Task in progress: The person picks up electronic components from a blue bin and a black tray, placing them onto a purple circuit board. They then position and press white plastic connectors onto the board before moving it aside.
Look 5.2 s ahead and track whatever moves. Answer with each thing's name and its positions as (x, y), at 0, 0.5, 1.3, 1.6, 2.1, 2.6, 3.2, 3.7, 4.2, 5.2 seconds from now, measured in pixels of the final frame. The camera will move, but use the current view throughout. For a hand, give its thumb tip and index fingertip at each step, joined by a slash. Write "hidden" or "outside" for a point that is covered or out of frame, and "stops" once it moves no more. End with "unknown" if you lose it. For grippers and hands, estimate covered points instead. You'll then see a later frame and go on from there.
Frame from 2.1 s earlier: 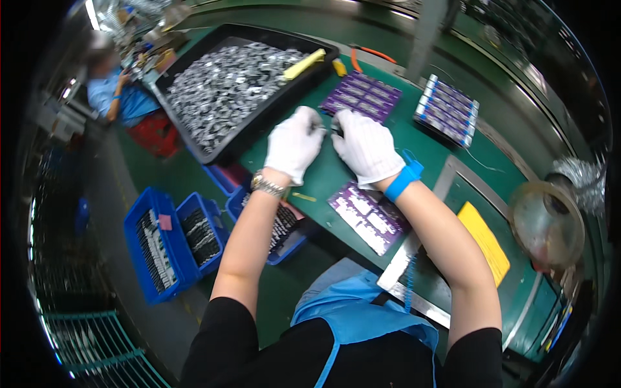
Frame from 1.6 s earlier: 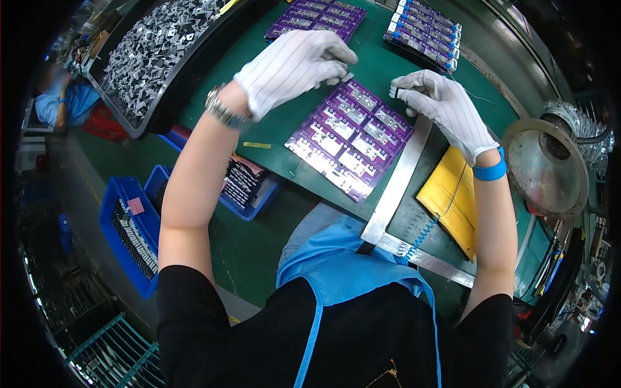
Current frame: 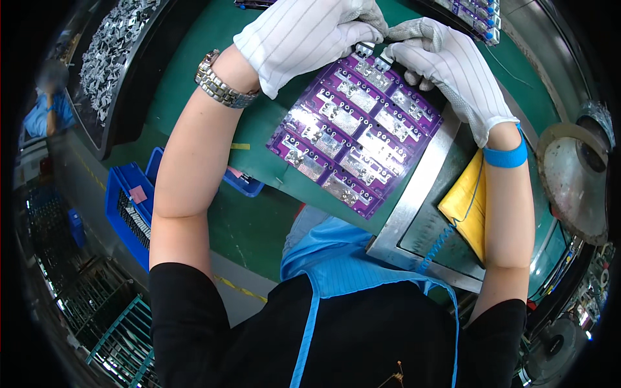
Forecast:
small black and silver component: hidden hidden (267, 38) (277, 38) hidden hidden hidden hidden (436, 141) (403, 62)
left hand: (375, 33)/(377, 29) (378, 37)/(380, 31) outside (280, 45)/(264, 36) (364, 53)/(358, 38) (374, 138)/(370, 74) (395, 167)/(390, 95) (400, 206)/(373, 162) (360, 238)/(304, 129) (197, 176)/(189, 149)
right hand: (395, 47)/(393, 38) (395, 46)/(392, 37) (404, 41)/(398, 25) (409, 31)/(401, 23) (429, 39)/(416, 29) (407, 126)/(393, 80) (440, 142)/(423, 96) (475, 135)/(465, 96) (472, 124)/(455, 65) (407, 59)/(431, 59)

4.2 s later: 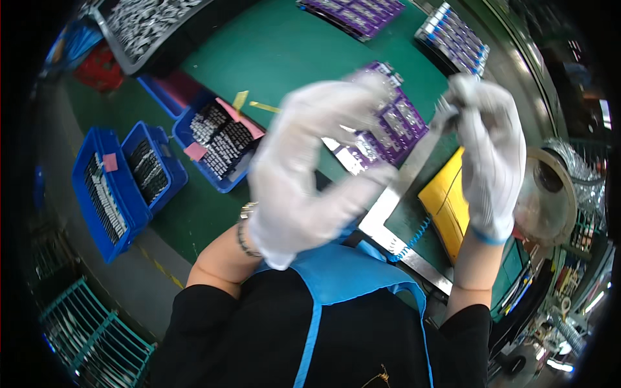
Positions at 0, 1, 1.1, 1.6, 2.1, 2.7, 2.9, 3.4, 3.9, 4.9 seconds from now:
small black and silver component: (445, 109) (408, 88) (406, 96) stops
left hand: (387, 176)/(368, 93) (241, 115)/(243, 91) (188, 73)/(187, 55) (224, 14)/(210, 11) (259, 24)/(262, 17) (264, 25)/(270, 15) (250, 17)/(256, 7) outside outside outside
right hand: (459, 116)/(453, 85) (410, 88)/(426, 93) (423, 80)/(429, 90) (442, 76)/(435, 76) (441, 79)/(434, 77) (442, 77)/(434, 74) (444, 77)/(435, 73) (444, 77)/(437, 74) (444, 75)/(436, 72) (462, 83)/(452, 81)

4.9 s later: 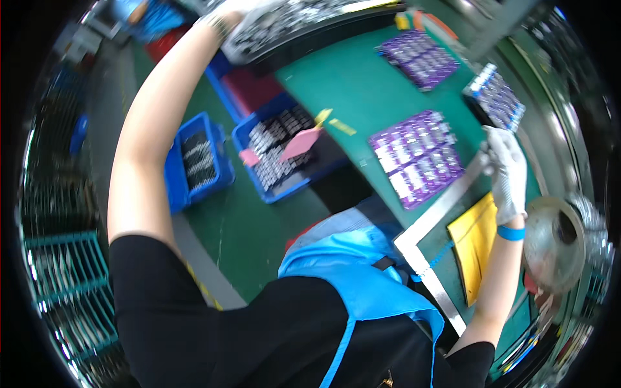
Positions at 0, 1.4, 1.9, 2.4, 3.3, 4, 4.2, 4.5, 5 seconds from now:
handful of black and silver components: hidden (360, 122) (354, 123) hidden hidden (393, 183) (362, 150) (355, 164) (366, 166)
small black and silver component: hidden hidden hidden (371, 108) hidden hidden (465, 166) (460, 164) (459, 164)
left hand: (279, 2)/outside (373, 86)/(386, 103) (357, 85)/(379, 100) (358, 97)/(355, 85) (442, 175)/(441, 176) (414, 137)/(420, 149) (366, 106)/(383, 113) (363, 134)/(381, 128) (369, 144)/(381, 128)
right hand: (493, 132)/(485, 131) (463, 146)/(459, 151) (455, 144)/(455, 151) (481, 147)/(477, 145) (445, 193)/(451, 167) (485, 167)/(489, 156) (476, 156)/(473, 160) (465, 152)/(466, 168) (462, 153)/(470, 174)

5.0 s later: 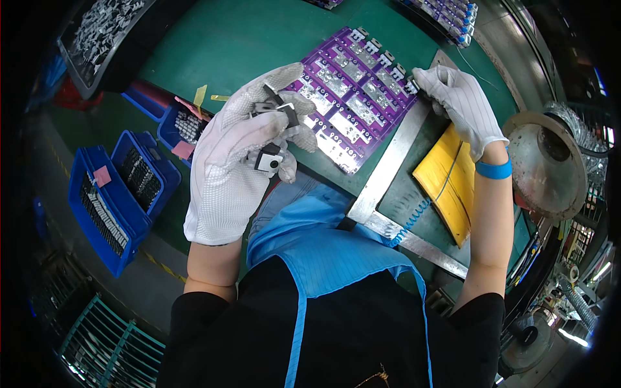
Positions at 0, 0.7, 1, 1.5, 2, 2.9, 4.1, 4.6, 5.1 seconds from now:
handful of black and silver components: (274, 138) (300, 101) (307, 148) (313, 182) (309, 172) (234, 189) (200, 232) (196, 198) hidden
left hand: (263, 111)/(283, 76) (312, 95)/(324, 65) (206, 166)/(206, 135) (326, 193)/(310, 185) (325, 182)/(320, 181) (227, 170)/(239, 163) (204, 226)/(196, 221) (198, 194)/(199, 181) (212, 161)/(218, 156)
right hand: (412, 72)/(429, 95) (384, 91)/(391, 67) (419, 113)/(421, 97) (429, 91)/(429, 68) (428, 118)/(422, 97) (486, 164)/(488, 146) (300, 140)/(301, 139) (312, 144)/(312, 145) (295, 160)/(293, 163)

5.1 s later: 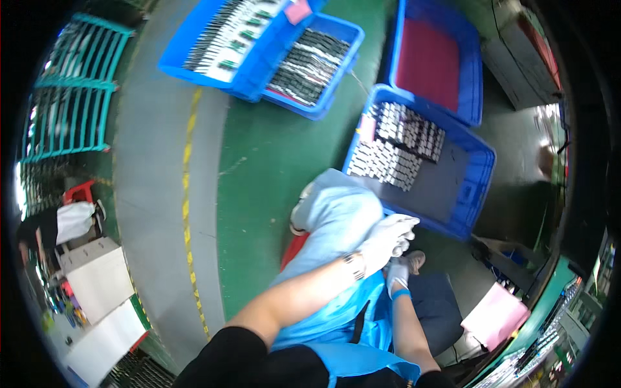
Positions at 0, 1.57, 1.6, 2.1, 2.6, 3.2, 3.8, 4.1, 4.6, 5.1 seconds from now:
handful of black and silver components: hidden (347, 361) (348, 359) (373, 375) hidden hidden hidden hidden hidden hidden
small black and silver component: hidden outside outside outside hidden hidden (516, 352) (516, 352) (522, 361) (522, 361)
small black and silver component: hidden hidden hidden hidden outside (484, 387) (476, 344) (477, 348) (499, 375) (509, 380)
left hand: (411, 223)/(415, 224) (372, 364)/(378, 356) (372, 361)/(377, 355) (398, 376)/(405, 369) outside (495, 387)/(491, 375) (487, 344)/(480, 331) (487, 345)/(482, 338) (507, 374)/(506, 361) (509, 379)/(515, 372)
right hand: (392, 255)/(388, 253) outside outside outside outside outside (519, 348)/(525, 343) (520, 349)/(526, 343) (531, 378)/(534, 369) (505, 383)/(515, 372)

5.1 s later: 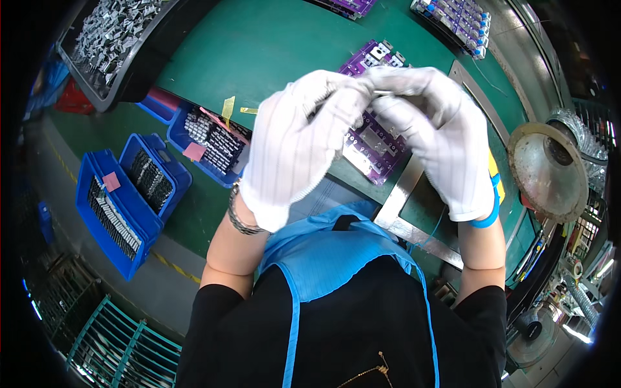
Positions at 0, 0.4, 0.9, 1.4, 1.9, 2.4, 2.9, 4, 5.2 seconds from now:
handful of black and silver components: hidden hidden hidden (256, 142) hidden hidden hidden (377, 265) (363, 181)
small black and silver component: (381, 93) (416, 72) (385, 72) (390, 67) hidden hidden hidden hidden (399, 70)
left hand: (356, 101)/(362, 82) (342, 71)/(377, 57) (344, 66)/(370, 53) (290, 115)/(295, 88) (229, 206)/(235, 172) (270, 277)/(277, 255) (255, 274)/(261, 257) (393, 238)/(417, 233) (399, 182)/(399, 166)
right hand: (389, 100)/(380, 75) (435, 73)/(430, 63) (403, 74)/(392, 61) (388, 71)/(408, 64) (443, 315)/(442, 296) (393, 217)/(402, 204) (460, 244)/(454, 237) (458, 300)/(451, 284) (421, 175)/(414, 155)

